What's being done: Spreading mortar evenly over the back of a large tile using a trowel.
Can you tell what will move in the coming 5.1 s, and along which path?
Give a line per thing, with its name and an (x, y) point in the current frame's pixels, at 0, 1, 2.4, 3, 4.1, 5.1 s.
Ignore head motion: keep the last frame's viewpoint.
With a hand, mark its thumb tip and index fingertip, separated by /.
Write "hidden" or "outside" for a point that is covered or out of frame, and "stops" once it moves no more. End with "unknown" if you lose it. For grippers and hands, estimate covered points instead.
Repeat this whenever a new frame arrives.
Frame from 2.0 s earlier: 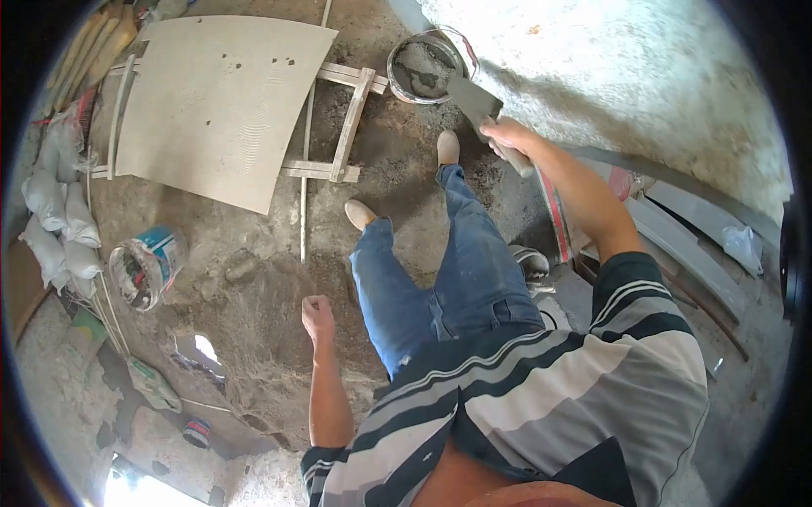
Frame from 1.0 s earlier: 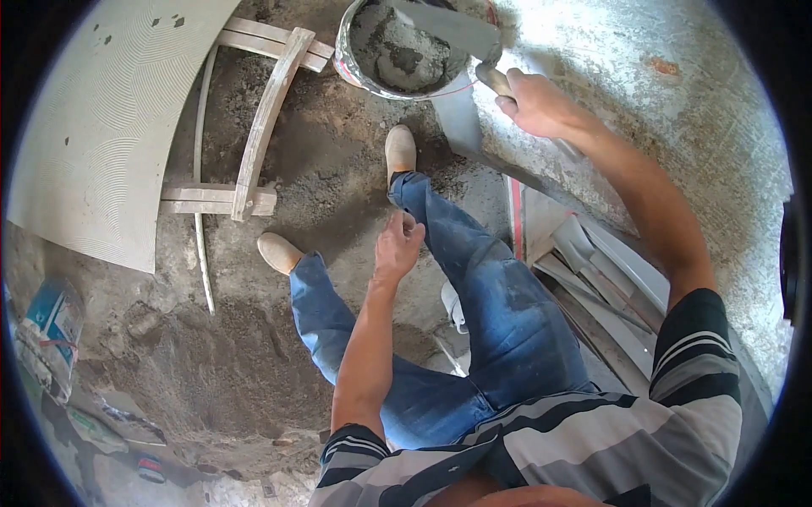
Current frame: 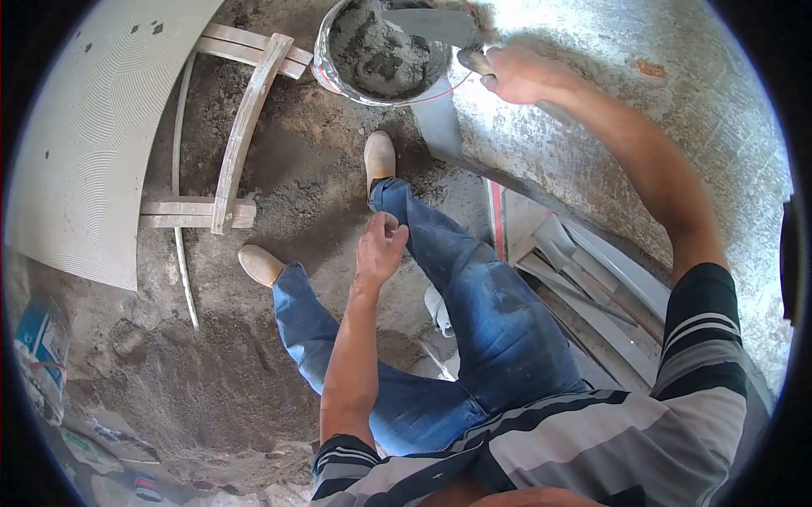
wooden-handled trowel: (459, 41) (401, 56) (378, 65) (398, 32) (450, 36) (430, 75)
left hand: (404, 228)/(393, 225) (405, 226)/(394, 222) (389, 219)/(378, 214) (394, 211)/(382, 206) (391, 214)/(383, 211) (378, 218)/(370, 215)
right hand: (487, 78)/(504, 76) (432, 83)/(430, 78) (406, 84)/(408, 79) (433, 40)/(433, 42) (480, 64)/(485, 67) (494, 103)/(485, 99)

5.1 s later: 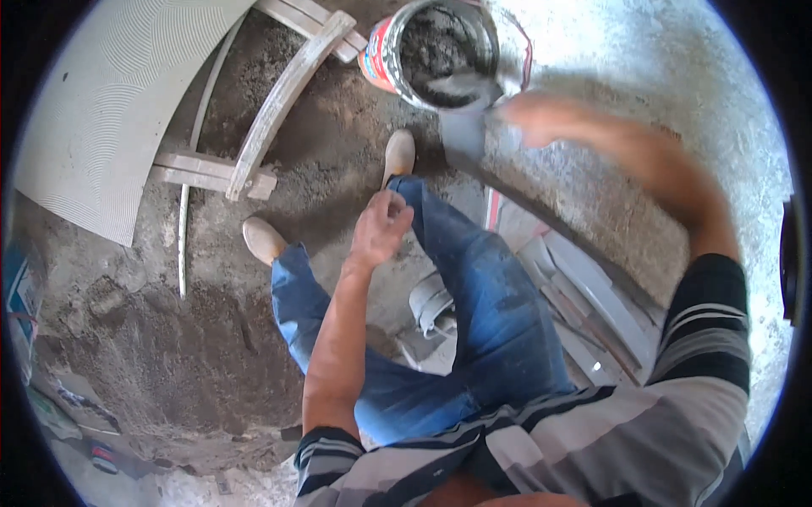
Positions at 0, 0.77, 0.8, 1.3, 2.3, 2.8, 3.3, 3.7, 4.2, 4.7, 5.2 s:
wooden-handled trowel: (482, 94) (457, 90) stops
red and white mortar bucket: (431, 53) (431, 53) (431, 53) (431, 53) (431, 53) (431, 53) (431, 53) (431, 53) (431, 53) (433, 68) (367, 149)
left hand: (405, 214)/(395, 209) (323, 291)/(315, 290) (300, 304)/(293, 303) (215, 414)/(216, 418) (344, 485)/(351, 474) outside (341, 471)/(333, 467) (343, 503)/(338, 493) (319, 475)/(317, 469) (322, 464)/(323, 457) (265, 472)/(266, 466)
right hand: (528, 131)/(520, 126) (563, 211)/(566, 209) (567, 233)/(568, 229) (497, 351)/(497, 339) (557, 187)/(568, 183) (354, 490)/(366, 460) (529, 280)/(535, 261) (533, 137)/(534, 138) (508, 94)/(511, 88) (493, 121)/(498, 120) (427, 208)/(431, 196)

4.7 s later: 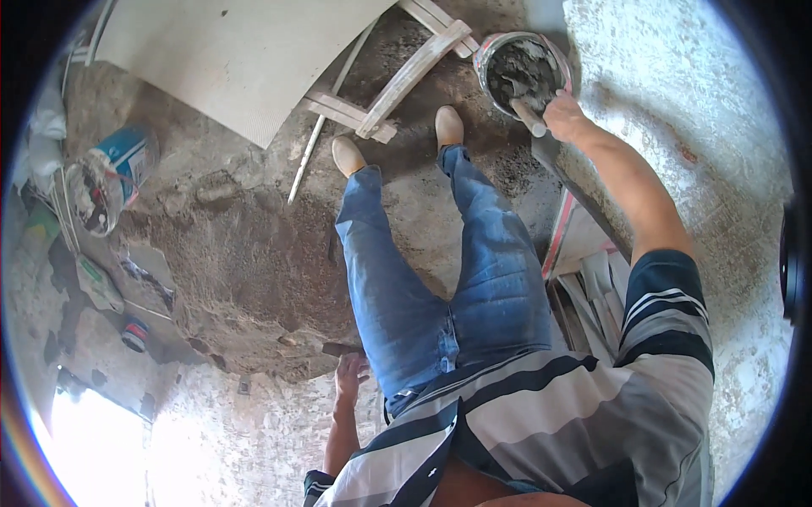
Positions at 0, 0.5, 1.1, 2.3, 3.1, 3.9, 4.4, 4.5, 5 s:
wooden-handled trowel: (520, 105) (520, 105) (451, 156) (488, 150) (451, 164) (468, 173) (458, 163) (467, 169) (459, 157)
red and white mortar bucket: (521, 76) (464, 127) (459, 133) stops
left hand: (357, 361)/(360, 357) (305, 357)/(308, 354) (284, 319)/(284, 316) (425, 219)/(422, 209) (430, 221)/(427, 209) stops
right hand: (559, 124)/(563, 124) (500, 178)/(506, 170) (434, 154)/(440, 165) (509, 180)/(514, 174) (466, 188)/(468, 178) (465, 187)/(477, 197) (459, 187)/(464, 183) (473, 195)/(477, 193) (465, 181)/(471, 176)

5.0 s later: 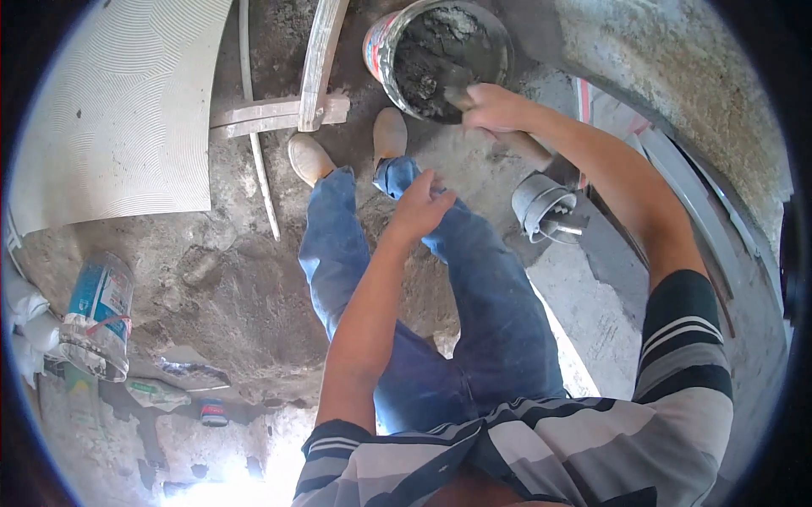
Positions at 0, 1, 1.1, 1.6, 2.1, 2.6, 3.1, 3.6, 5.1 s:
wooden-handled trowel: (457, 94) (450, 71) (454, 90) (500, 108) (500, 113) (458, 98) (443, 76) (449, 114) (133, 79)
left hand: (454, 194)/(441, 180) (464, 199)/(453, 181) (451, 202)/(442, 185) (441, 203)/(431, 186) (449, 205)/(441, 190) (453, 202)/(444, 189) (462, 208)/(451, 190) (454, 210)/(444, 193) (247, 241)/(241, 223)
right hand: (475, 122)/(480, 112) (469, 102)/(470, 97) (492, 128)/(488, 115) (528, 150)/(522, 130) (518, 153)/(524, 147) (470, 131)/(473, 126) (454, 107)/(455, 97) (456, 146)/(458, 140) (142, 100)/(160, 80)

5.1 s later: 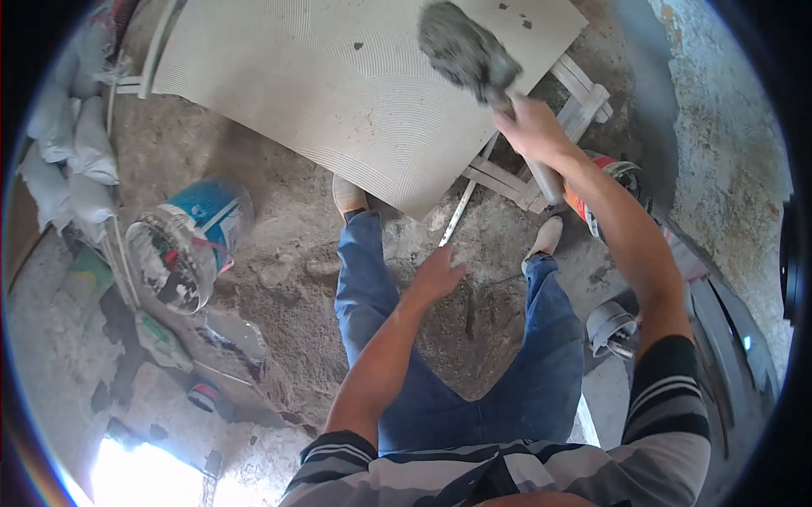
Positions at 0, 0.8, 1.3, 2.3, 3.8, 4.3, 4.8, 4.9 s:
wooden-handled trowel: (495, 91) (464, 62) (647, 247) (603, 214) (444, 40) (625, 210) (629, 208) (613, 211)
left hand: (465, 263)/(454, 247) (474, 242)/(471, 224) (483, 251)/(480, 237) (488, 256)/(484, 243) (473, 237)/(468, 221) (480, 241)/(480, 227) (483, 261)/(480, 248) (486, 263)/(483, 251)
right hand: (499, 115)/(511, 113) (460, 111)/(474, 97) (630, 284)/(639, 276) (596, 226)/(596, 231) (442, 62)/(454, 63) (605, 254)/(614, 253) (631, 225)/(632, 223) (607, 235)/(606, 233)

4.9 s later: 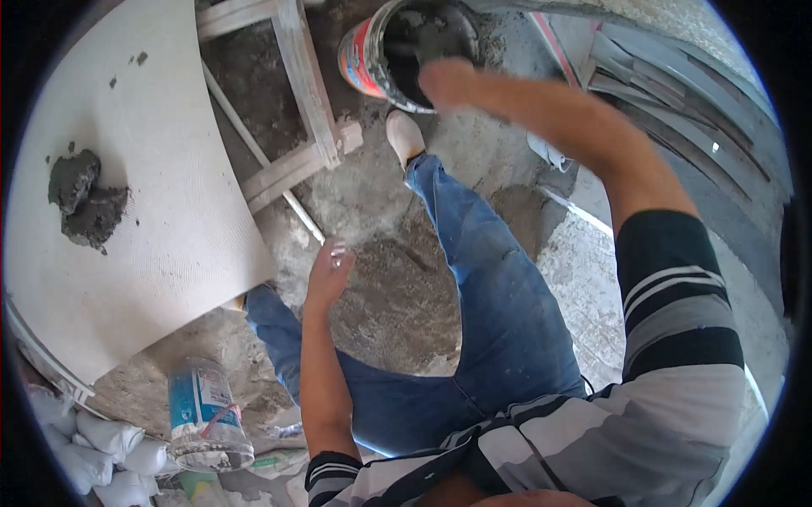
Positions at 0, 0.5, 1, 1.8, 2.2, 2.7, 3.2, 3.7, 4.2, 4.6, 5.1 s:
wooden-handled trowel: (425, 66) (491, 66) (451, 87) (463, 80) (431, 85) (429, 82) (415, 76) (444, 100) (133, 212) (55, 289) (73, 309)
left hand: (351, 255)/(342, 241) (349, 255)/(340, 243) (353, 244)/(345, 230) (351, 244)/(342, 231) (353, 248)/(344, 236) (365, 269)/(354, 260) (376, 279)/(360, 269) (367, 278)/(351, 269) (323, 277)/(309, 263) (275, 310)/(265, 288) (288, 293)/(277, 270)
right hand: (443, 96)/(440, 93) (511, 92)/(517, 100) (466, 115)/(466, 110) (484, 108)/(486, 99) (450, 101)/(452, 96) (414, 87)/(423, 93) (419, 78)/(424, 84) (444, 126)/(445, 126) (178, 246)/(181, 229) (77, 293)/(74, 274) (99, 319)/(93, 305)

